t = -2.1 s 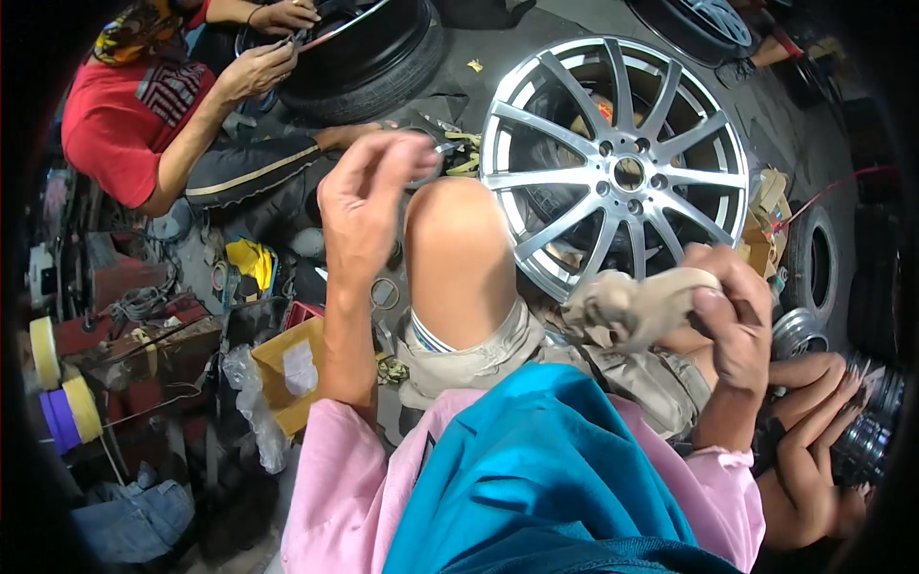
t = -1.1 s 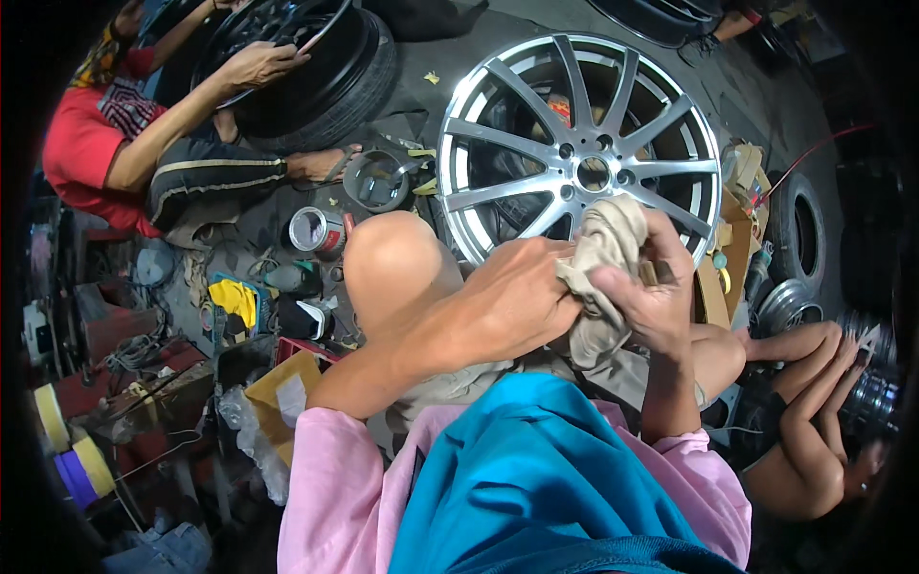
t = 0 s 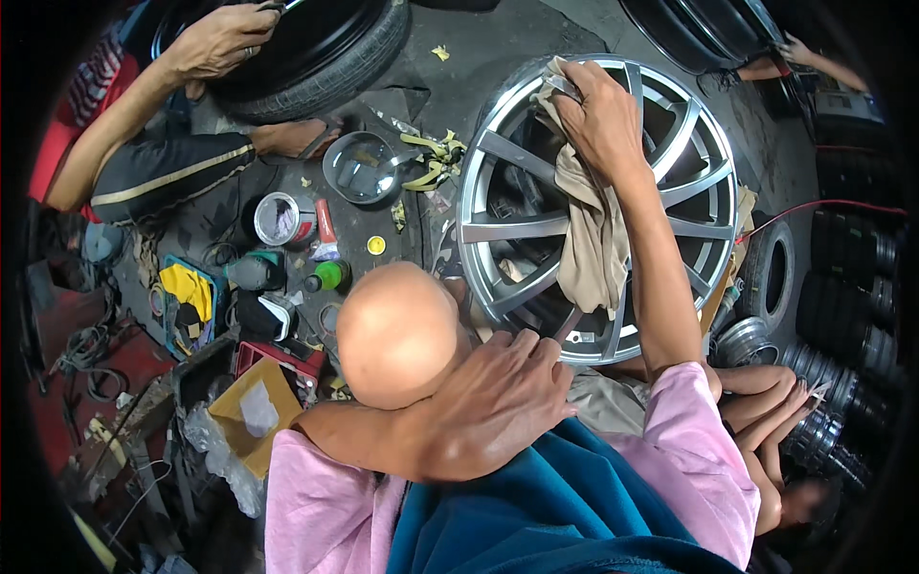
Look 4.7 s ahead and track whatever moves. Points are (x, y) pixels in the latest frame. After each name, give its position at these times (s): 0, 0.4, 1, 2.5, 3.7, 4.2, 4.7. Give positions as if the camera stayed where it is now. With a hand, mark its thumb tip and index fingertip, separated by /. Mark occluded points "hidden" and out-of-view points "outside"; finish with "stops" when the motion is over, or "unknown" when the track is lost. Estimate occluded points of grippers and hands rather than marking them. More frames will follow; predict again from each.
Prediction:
beige cloth rag: (586, 208) (588, 207) (652, 279) (553, 250) (559, 206) (560, 207) (633, 277)
left hand: (562, 414)/(538, 384) (562, 406)/(536, 379) (617, 315)/(600, 283) (554, 272)/(571, 254) (563, 383)/(562, 342) (555, 366)/(547, 332) (610, 390)/(616, 313)
right hand: (557, 96)/(559, 65) (563, 91)/(562, 69) (745, 263)/(712, 209) (647, 310)/(659, 310) (546, 82)/(564, 61) (549, 73)/(570, 55) (690, 336)/(704, 298)

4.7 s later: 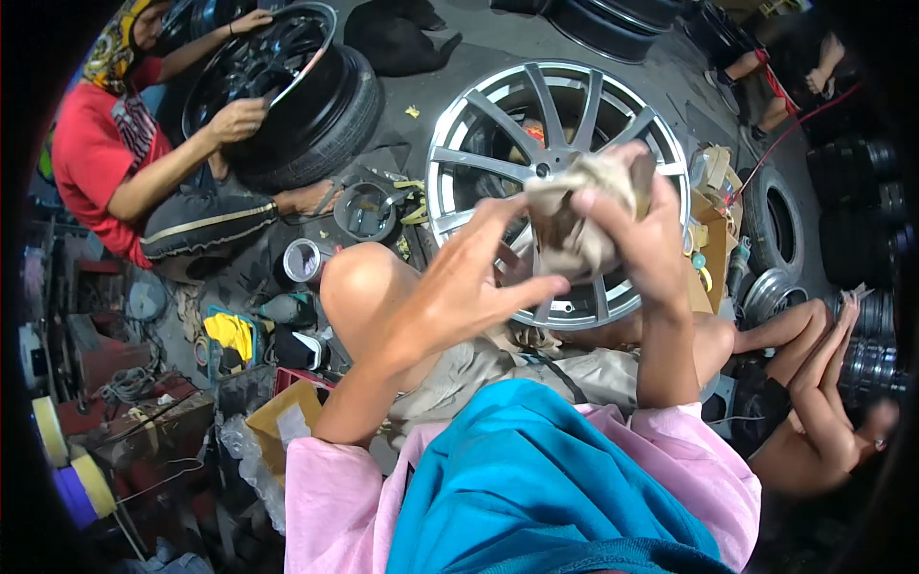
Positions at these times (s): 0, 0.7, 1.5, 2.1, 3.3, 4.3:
beige cloth rag: (577, 218) (496, 338) stops
small blade with yellow tape grip: hidden (570, 249) (574, 192) (546, 136) (483, 100) (508, 121)
left hand: (551, 285)/(535, 223) (482, 338)/(474, 329) (544, 228)/(529, 184) (579, 218)/(551, 212) (555, 301)/(554, 295) (550, 301)/(552, 293)
right hand: (570, 192)/(585, 171) (580, 258)/(568, 250) (593, 208)/(580, 203) (555, 139)/(549, 130) (486, 99)/(485, 91) (513, 120)/(510, 112)

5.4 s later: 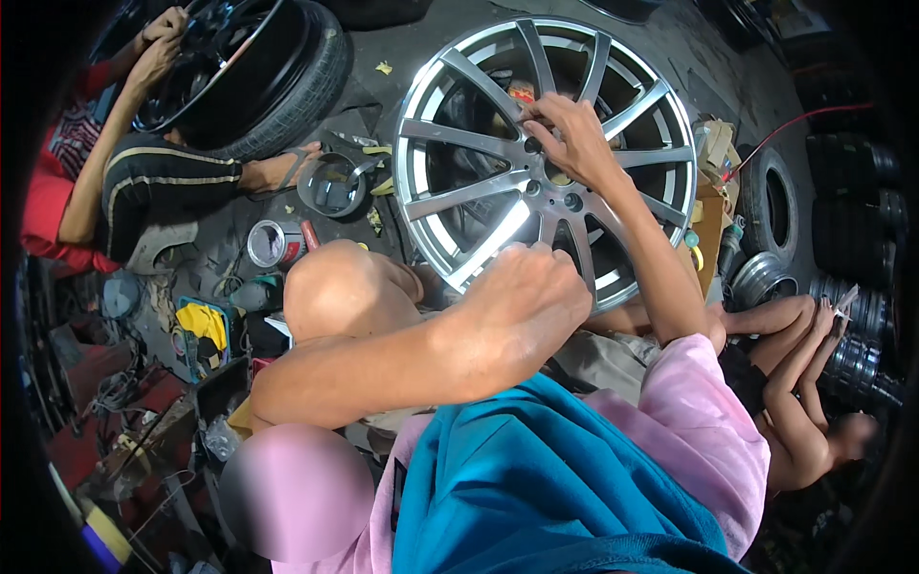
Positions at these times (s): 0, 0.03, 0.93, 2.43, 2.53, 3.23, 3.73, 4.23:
small blade with yellow tape grip: (527, 119) (527, 120) (545, 148) (536, 237) (537, 238) (517, 161) (505, 160) (504, 155)
left hand: (552, 318)/(555, 304) (551, 319)/(554, 305) (541, 330)/(542, 315) (538, 258)/(512, 231) (534, 257)/(507, 241) (477, 264)/(459, 247) (481, 270)/(466, 252) (483, 272)/(471, 251)
right hand: (529, 127)/(529, 118) (530, 128)/(530, 119) (534, 144)/(539, 135) (546, 248)/(534, 229) (545, 255)/(535, 238) (514, 172)/(520, 156) (502, 174)/(509, 152) (497, 171)/(503, 149)

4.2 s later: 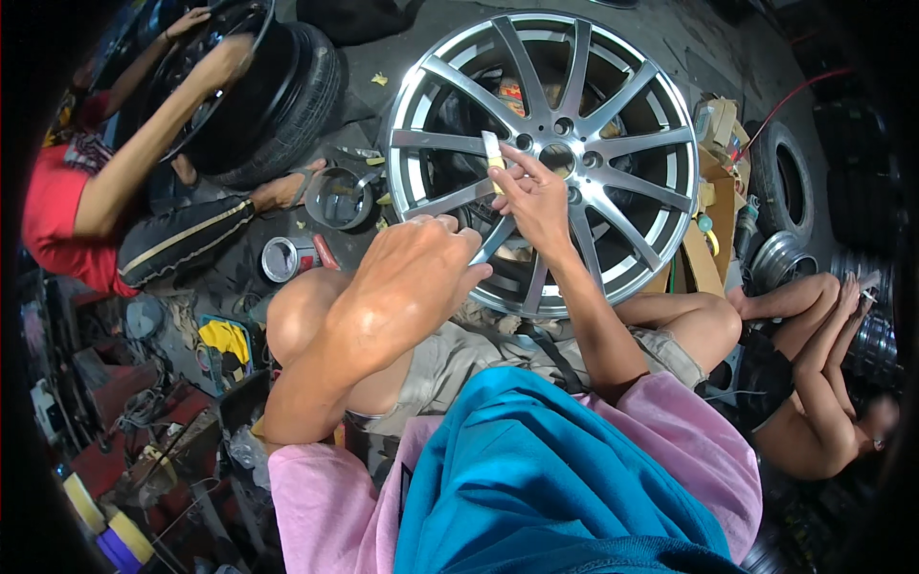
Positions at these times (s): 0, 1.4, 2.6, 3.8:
small blade with yellow tape grip: (494, 155) (431, 144) (474, 200) (535, 307)
left hand: (474, 275)/(462, 255) (481, 283)/(474, 254) (455, 215)/(436, 180) (459, 157)/(426, 159)
right hand: (488, 172)/(494, 149) (426, 160)/(434, 139) (482, 227)/(481, 191) (533, 319)/(529, 308)

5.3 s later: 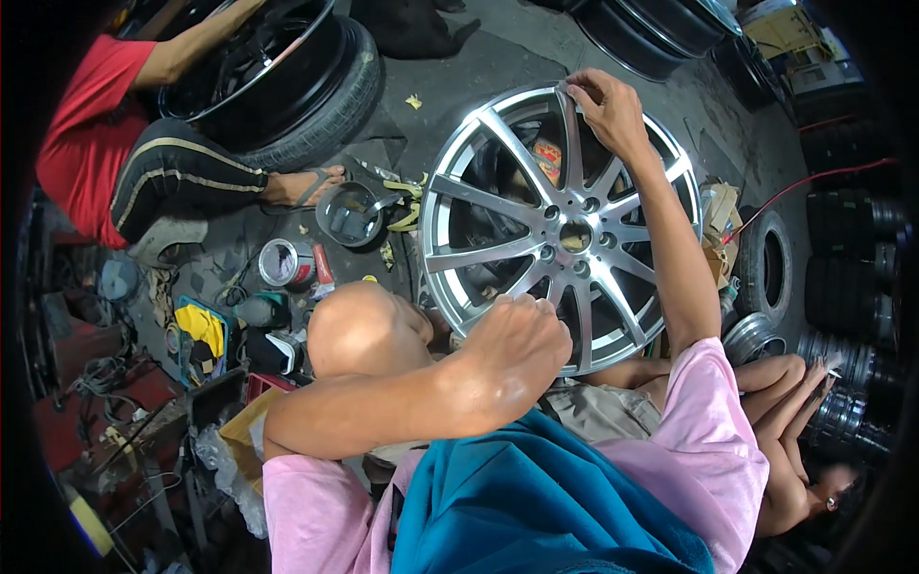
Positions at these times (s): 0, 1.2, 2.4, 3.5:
small blade with yellow tape grip: (567, 89) (576, 118) (580, 160) (579, 201)
left hand: (548, 368)/(538, 344) (550, 364)/(544, 345) (545, 355)/(541, 349) (539, 350)/(537, 349)
right hand: (575, 87)/(573, 80) (581, 123)/(581, 115) (580, 169)/(581, 161) (571, 195)/(577, 193)

